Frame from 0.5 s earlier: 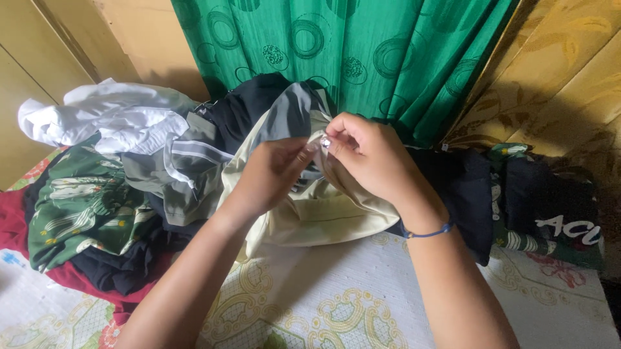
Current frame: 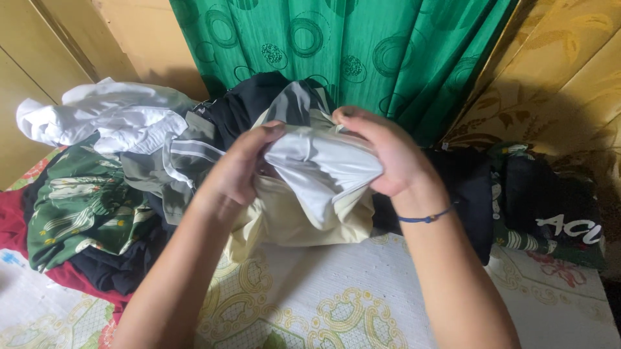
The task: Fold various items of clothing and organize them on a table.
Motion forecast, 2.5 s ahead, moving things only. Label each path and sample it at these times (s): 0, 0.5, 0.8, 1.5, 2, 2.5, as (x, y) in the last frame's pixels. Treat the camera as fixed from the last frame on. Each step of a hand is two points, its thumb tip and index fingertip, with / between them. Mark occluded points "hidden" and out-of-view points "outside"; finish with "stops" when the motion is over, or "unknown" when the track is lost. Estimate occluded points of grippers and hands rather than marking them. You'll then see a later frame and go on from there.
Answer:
cream garment with white lining: (310, 189) (312, 193) (315, 176) (352, 147) (322, 219) (330, 195)
left hand: (276, 129)/(290, 133) (291, 172)/(288, 154) (267, 146)/(267, 133) (134, 114)/(135, 102) (277, 170)/(279, 151) (265, 166)/(266, 147)
right hand: (347, 117)/(338, 120) (357, 148)/(364, 156) (413, 110)/(412, 119) outside (327, 180)/(322, 143) (374, 136)/(354, 131)

